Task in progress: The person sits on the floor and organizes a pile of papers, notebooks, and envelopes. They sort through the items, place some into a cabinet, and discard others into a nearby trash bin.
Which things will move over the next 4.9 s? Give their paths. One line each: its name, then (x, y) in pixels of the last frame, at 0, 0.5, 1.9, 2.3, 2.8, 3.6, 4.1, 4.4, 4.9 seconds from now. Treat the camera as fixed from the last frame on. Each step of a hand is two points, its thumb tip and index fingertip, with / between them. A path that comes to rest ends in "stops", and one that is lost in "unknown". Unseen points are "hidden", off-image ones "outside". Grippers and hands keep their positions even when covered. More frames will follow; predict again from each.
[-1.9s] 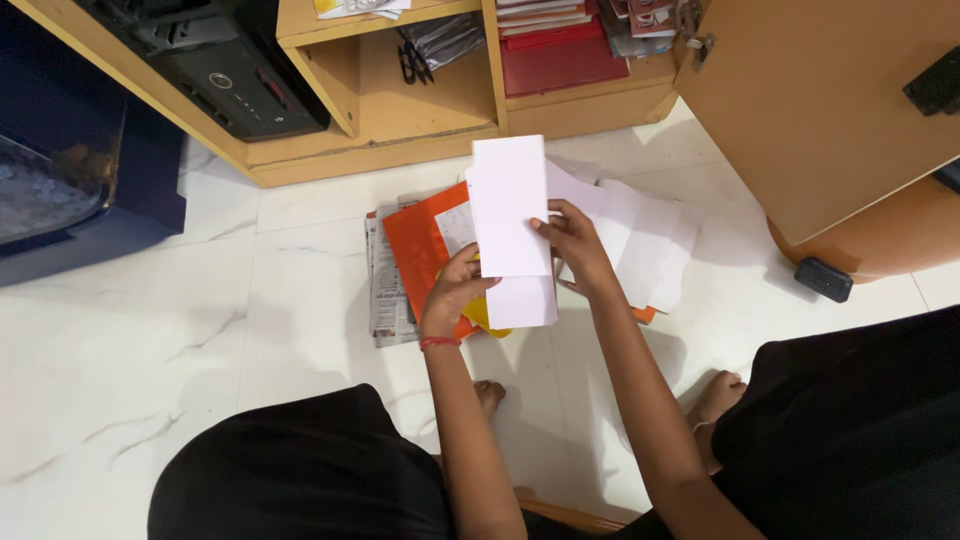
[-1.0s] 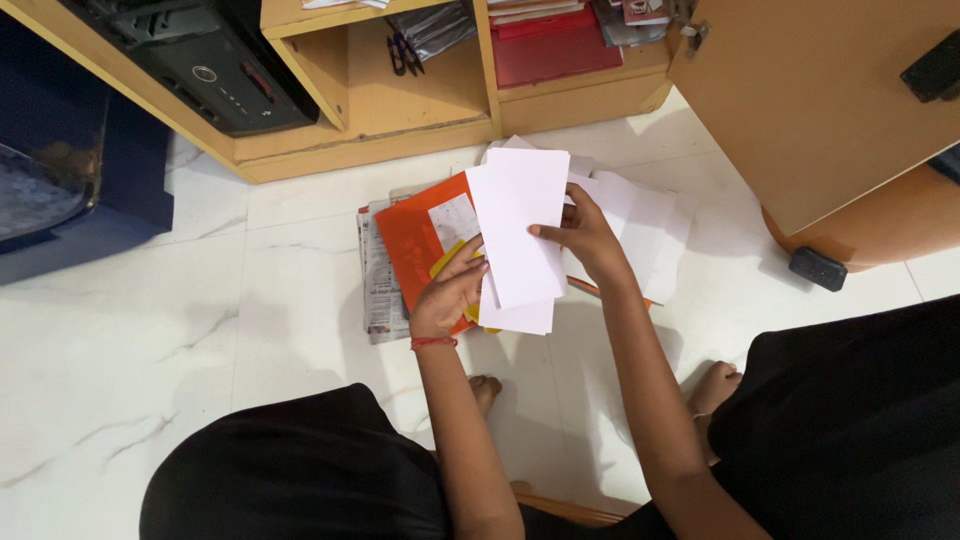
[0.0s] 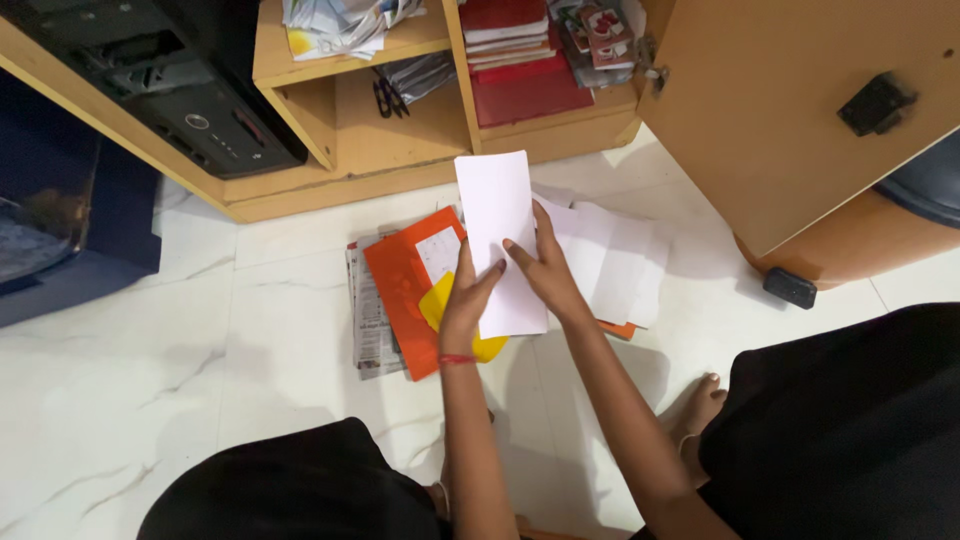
stack of white envelopes: (501, 240) (532, 206) outside outside outside outside outside stops
yellow paper cover: (450, 314) (450, 314) (450, 314) (450, 314) (450, 314) (450, 314) (450, 314) (450, 314) (477, 318)
left hand: (500, 262)/(481, 225) (531, 235)/(519, 204) outside outside outside (514, 27)/(504, 4) (497, 68)/(495, 55) (449, 224)/(452, 217) (479, 335)/(459, 332)
right hand: (513, 240)/(533, 196) (559, 225)/(554, 183) outside outside outside outside (527, 101)/(522, 68) (537, 280)/(535, 265) (512, 336)/(514, 311)

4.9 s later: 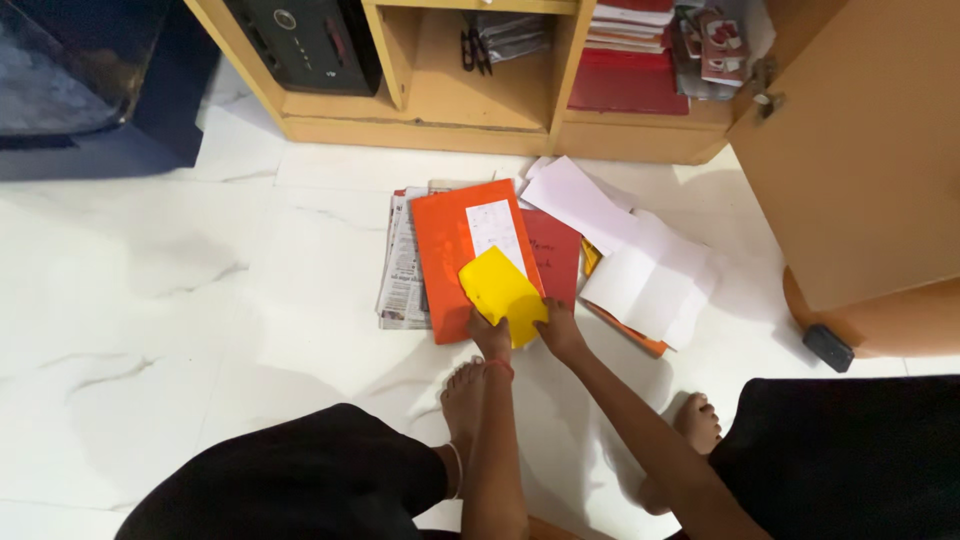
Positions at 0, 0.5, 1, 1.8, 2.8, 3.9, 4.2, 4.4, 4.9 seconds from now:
yellow paper cover: (502, 295) (538, 260) (646, 219) (795, 191) outside hidden hidden hidden hidden
left hand: (503, 313)/(484, 304) (513, 283)/(510, 267) (561, 226)/(556, 199) (588, 205)/(620, 194) (654, 241)/(636, 172) (724, 296)/(730, 226) (757, 263)/(761, 200) (783, 273)/(787, 206) (889, 316)/(875, 278)
right hand: (535, 323)/(543, 299) (561, 293)/(556, 277) (640, 225)/(634, 207) (683, 230)/(706, 182) (781, 234)/(815, 198) (903, 272)/outside (954, 285)/outside outside (914, 309)/outside

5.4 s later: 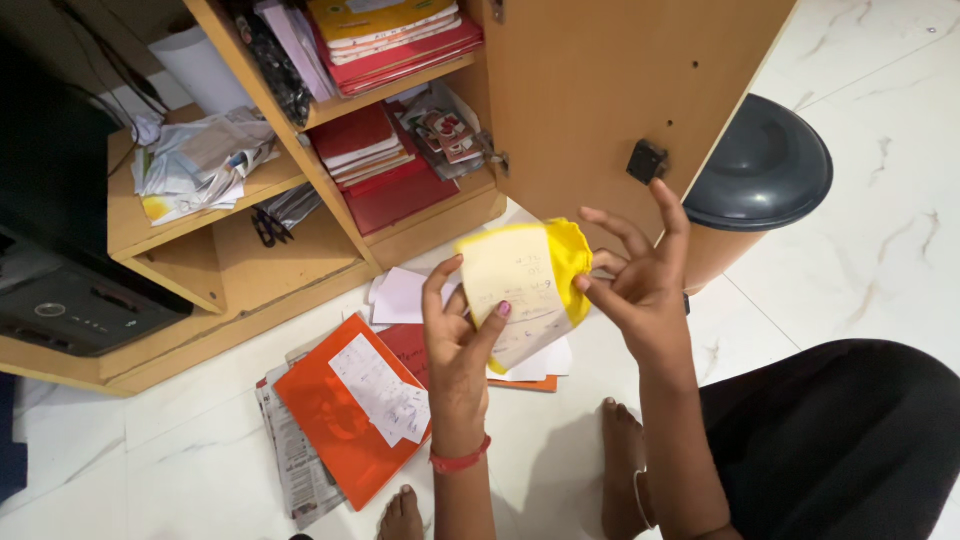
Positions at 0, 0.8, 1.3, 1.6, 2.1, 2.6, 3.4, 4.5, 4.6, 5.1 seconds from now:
yellow paper cover: (525, 291) (531, 302) (556, 314) (587, 336) (595, 365) (662, 374) (699, 211) hidden hidden hidden
black trash bin lid: (759, 165) (759, 165) (759, 165) (759, 165) (723, 172) (747, 129) (710, 111) (726, 178) stops
left hand: (505, 310)/(468, 261) (496, 310)/(447, 257) (547, 288)/(547, 267) (562, 289)/(568, 303) (569, 323)/(578, 335) (637, 328)/(647, 336) (694, 183)/(689, 177) (350, 259)/(373, 232) (331, 288)/(349, 266) (325, 413)/(339, 413)
right hand: (579, 279)/(654, 184) (588, 284)/(574, 276) (648, 303)/(630, 252) (641, 278)/(631, 248) (704, 235)/(694, 180) (739, 164)/(729, 129) (726, 111)/(719, 98) (713, 259)/(730, 249) (677, 275)/(680, 253) (417, 377)/(409, 370)

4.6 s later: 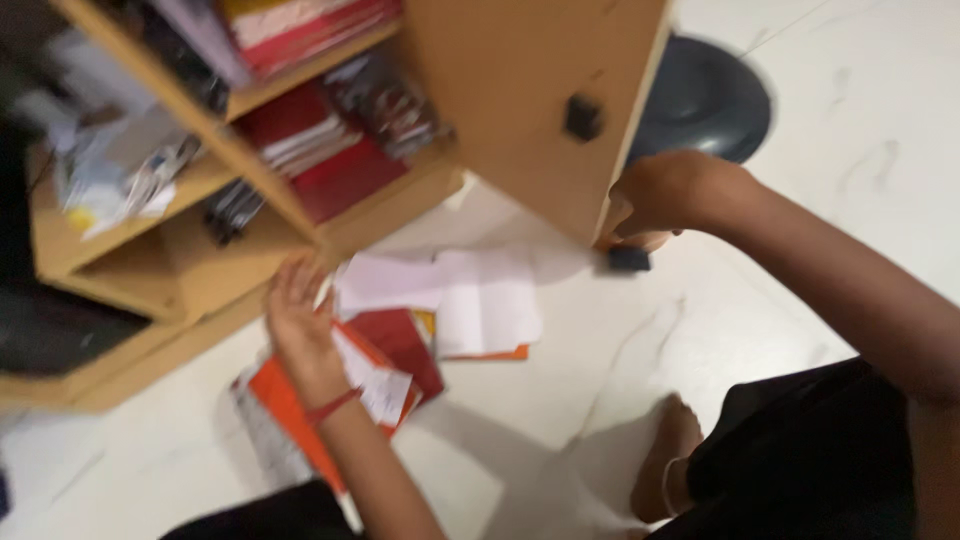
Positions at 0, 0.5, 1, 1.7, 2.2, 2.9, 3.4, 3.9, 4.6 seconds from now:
long handwritten paper slip: (357, 368) (357, 368) (357, 368) (357, 368) (350, 363) (350, 335) (335, 261) (277, 26) outside
small handwritten paper slip: (386, 396) (386, 396) (374, 396) (381, 373) (393, 381) (384, 351) (386, 312) hidden hidden
left hand: (275, 284)/(293, 258) (302, 406)/(317, 403) (362, 413)/(337, 415) (366, 408)/(332, 414) (382, 389)/(362, 395) (363, 360)/(360, 348) (347, 301)/(334, 282) (216, 105)/(212, 101) (190, 5)/outside
right hand: (623, 235)/(627, 212) (384, 362)/(376, 356) (393, 401)/(367, 371) (400, 366)/(397, 351) (393, 373)/(389, 353) (385, 346)/(376, 333) (362, 274)/(362, 249) (299, 46)/(289, 17) outside

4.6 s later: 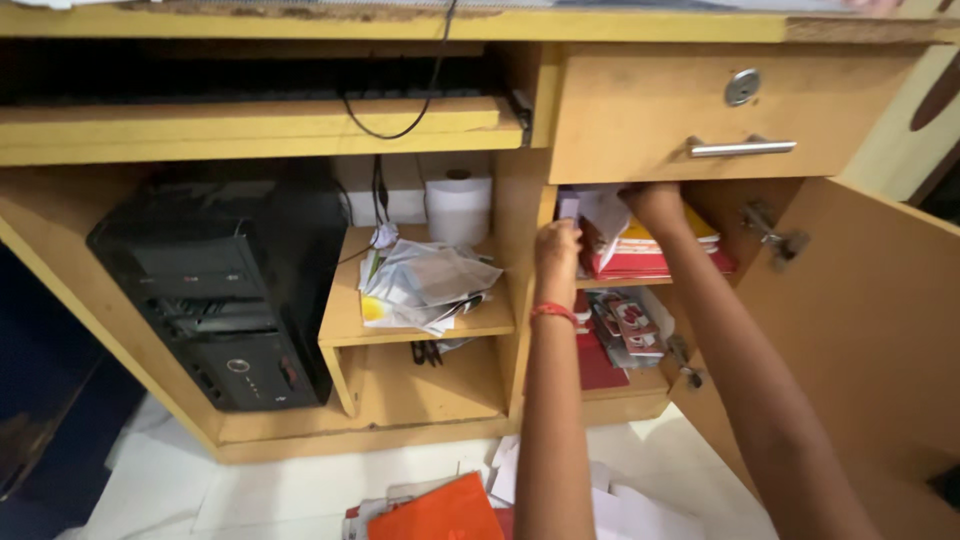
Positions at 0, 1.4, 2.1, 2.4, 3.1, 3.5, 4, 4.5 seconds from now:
long handwritten paper slip: (603, 219) (573, 262) (571, 248) (585, 240) (583, 246) hidden hidden hidden
left hand: (568, 219)/(576, 215) (559, 287)/(560, 288) (577, 285)/(577, 273) (590, 285)/(589, 274) (596, 282)/(599, 257) (600, 280)/(595, 256) (708, 484)/(716, 461) (711, 537)/(699, 516)
right hand: (622, 187)/(626, 166) (587, 277)/(583, 270) (573, 263)/(579, 239) (592, 230)/(595, 205) (583, 216)/(581, 210) (651, 301)/(645, 286) (704, 476)/(702, 467) (687, 502)/(696, 487)

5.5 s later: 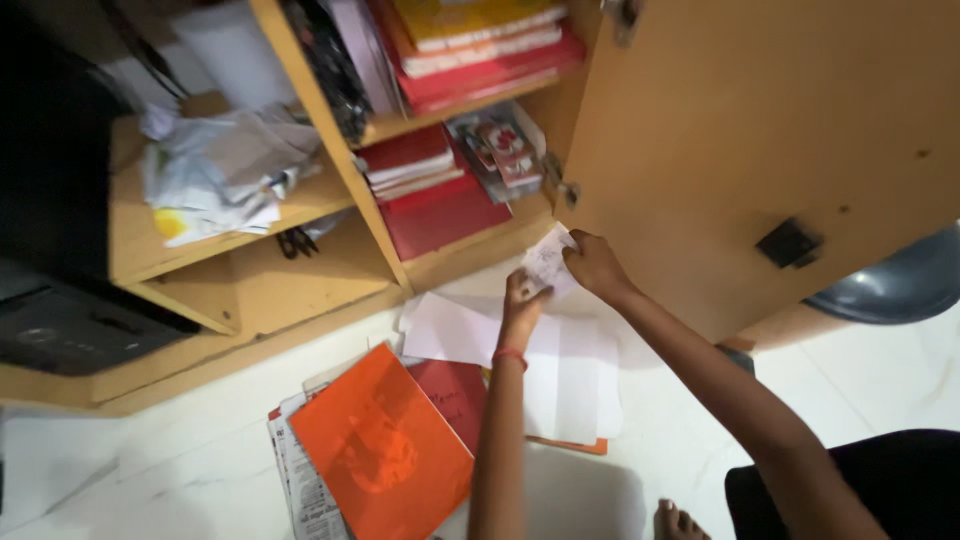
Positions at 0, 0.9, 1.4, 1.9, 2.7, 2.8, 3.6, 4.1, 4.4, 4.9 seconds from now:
small handwritten paper slip: (550, 261) (536, 247) (440, 96) (392, 57) (391, 64) (389, 62) hidden hidden hidden hidden
left hand: (549, 286)/(526, 267) (489, 252)/(467, 223) (450, 186)/(431, 148) (452, 119)/(428, 85) (401, 108)/(381, 92) (399, 109)/(383, 94) (402, 147)/(398, 130) (460, 397)/(458, 372) (417, 441)/(412, 417) (381, 516)/(374, 501)
right hand: (567, 252)/(570, 245) (583, 263)/(581, 225) (476, 137)/(469, 77) (421, 82)/(405, 33) (409, 84)/(392, 31) (409, 81)/(391, 27) (470, 171)/(458, 130) (528, 369)/(521, 343) (504, 408)/(494, 385) (485, 431)/(473, 411)

